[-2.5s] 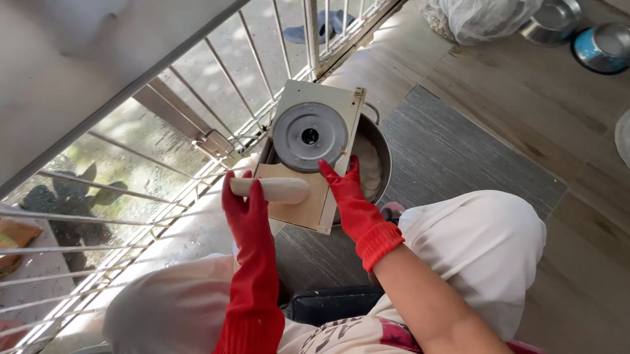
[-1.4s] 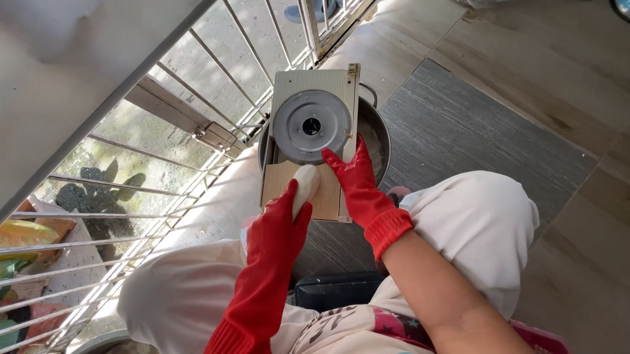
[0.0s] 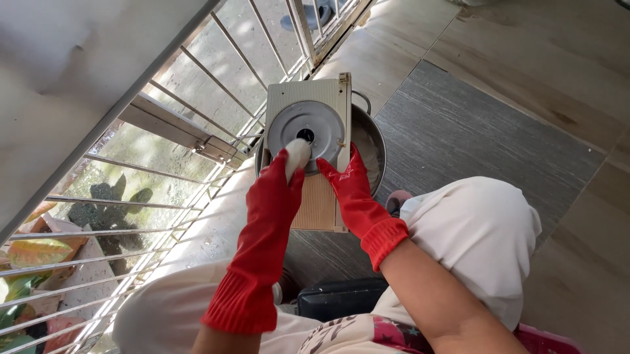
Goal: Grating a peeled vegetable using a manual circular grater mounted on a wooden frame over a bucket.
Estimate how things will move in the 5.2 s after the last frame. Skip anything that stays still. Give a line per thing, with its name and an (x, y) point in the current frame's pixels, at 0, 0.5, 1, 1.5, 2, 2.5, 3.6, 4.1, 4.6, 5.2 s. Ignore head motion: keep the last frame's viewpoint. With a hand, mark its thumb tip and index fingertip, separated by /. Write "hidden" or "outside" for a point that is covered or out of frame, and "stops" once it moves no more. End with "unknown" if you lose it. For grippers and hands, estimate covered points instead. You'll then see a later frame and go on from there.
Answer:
peeled white vegetable: (294, 161) (294, 160) (299, 159) (296, 155) (300, 156) (300, 160) (301, 164) (301, 153) (299, 160) (300, 150)

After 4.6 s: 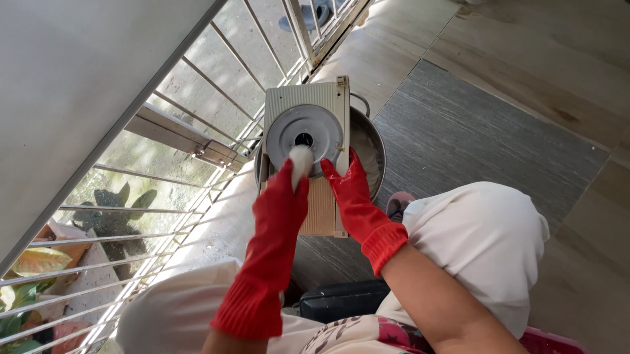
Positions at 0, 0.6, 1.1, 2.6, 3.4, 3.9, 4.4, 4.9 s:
peeled white vegetable: (299, 167) (300, 157) (284, 192) (303, 168) (299, 189) (300, 174) (300, 161) (299, 159)
left hand: (304, 180)/(291, 163) (305, 173)/(290, 156) (288, 198)/(270, 182) (311, 179)/(300, 164) (303, 200)/(292, 182) (304, 185)/(292, 166) (304, 174)/(293, 157) (302, 172)/(290, 156)

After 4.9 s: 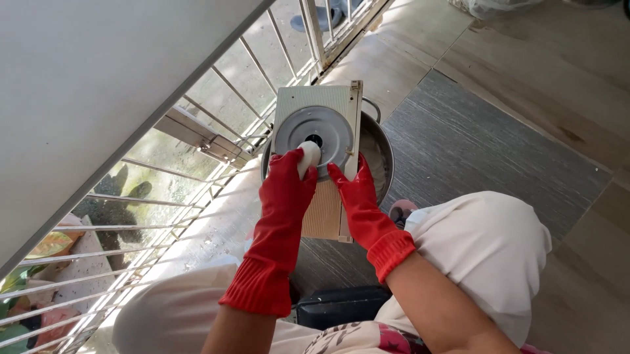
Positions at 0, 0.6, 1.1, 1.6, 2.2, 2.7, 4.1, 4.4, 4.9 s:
peeled white vegetable: (307, 160) (305, 177) (307, 167) (309, 166) (309, 183) (312, 172) (312, 173) (304, 200) (309, 191)
left hand: (310, 174)/(298, 157) (308, 189)/(296, 172) (310, 178)/(298, 161) (312, 177)/(300, 159) (312, 197)/(303, 177) (316, 184)/(305, 166) (316, 185)/(304, 168) (308, 214)/(296, 196) (312, 204)/(301, 185)

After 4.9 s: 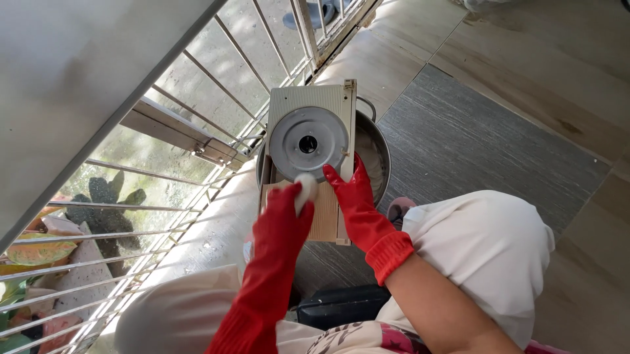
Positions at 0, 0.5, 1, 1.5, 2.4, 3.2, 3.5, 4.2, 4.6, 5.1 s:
peeled white vegetable: (305, 193) (307, 179) (306, 167) (308, 165) (292, 189) (304, 183) (306, 177) (304, 169) (299, 199) (299, 208)
left hand: (309, 205)/(298, 186) (311, 190)/(301, 172) (310, 178)/(298, 162) (314, 175)/(301, 158) (300, 197)/(281, 180) (313, 188)/(295, 175) (314, 182)/(296, 168) (314, 177)/(299, 165) (309, 207)/(293, 197) (306, 218)/(290, 202)

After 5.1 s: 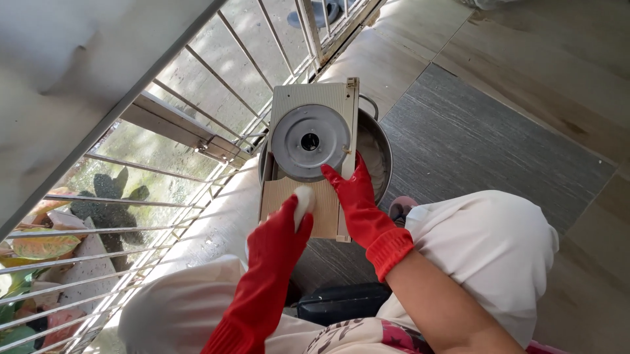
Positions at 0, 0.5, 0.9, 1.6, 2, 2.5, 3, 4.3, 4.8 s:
peeled white vegetable: (301, 206) (292, 187) (306, 202) (313, 158) (303, 199) (303, 205) (303, 205) (307, 175) (306, 187)
left hand: (308, 215)/(292, 199) (298, 192)/(281, 181) (312, 213)/(294, 196) (321, 165)/(305, 153) (310, 210)/(295, 196) (309, 215)/(295, 201) (310, 216)/(295, 201) (315, 181)/(301, 174) (314, 194)/(300, 186)

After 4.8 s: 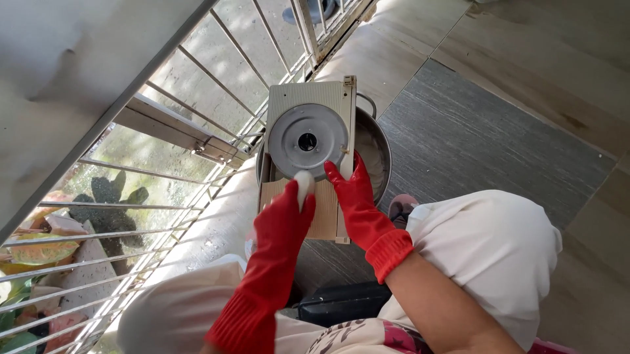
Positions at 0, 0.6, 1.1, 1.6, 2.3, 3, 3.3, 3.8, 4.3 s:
peeled white vegetable: (303, 189) (305, 176) (305, 193) (302, 201) (307, 162) (307, 153) (287, 181) (299, 199) (300, 198)
left hand: (312, 195)/(297, 187) (314, 180)/(299, 174) (313, 199)/(299, 192) (311, 209)/(295, 202) (317, 167)/(302, 163) (315, 156)/(300, 150) (276, 176)/(282, 181) (305, 207)/(291, 193) (306, 204)/(295, 194)

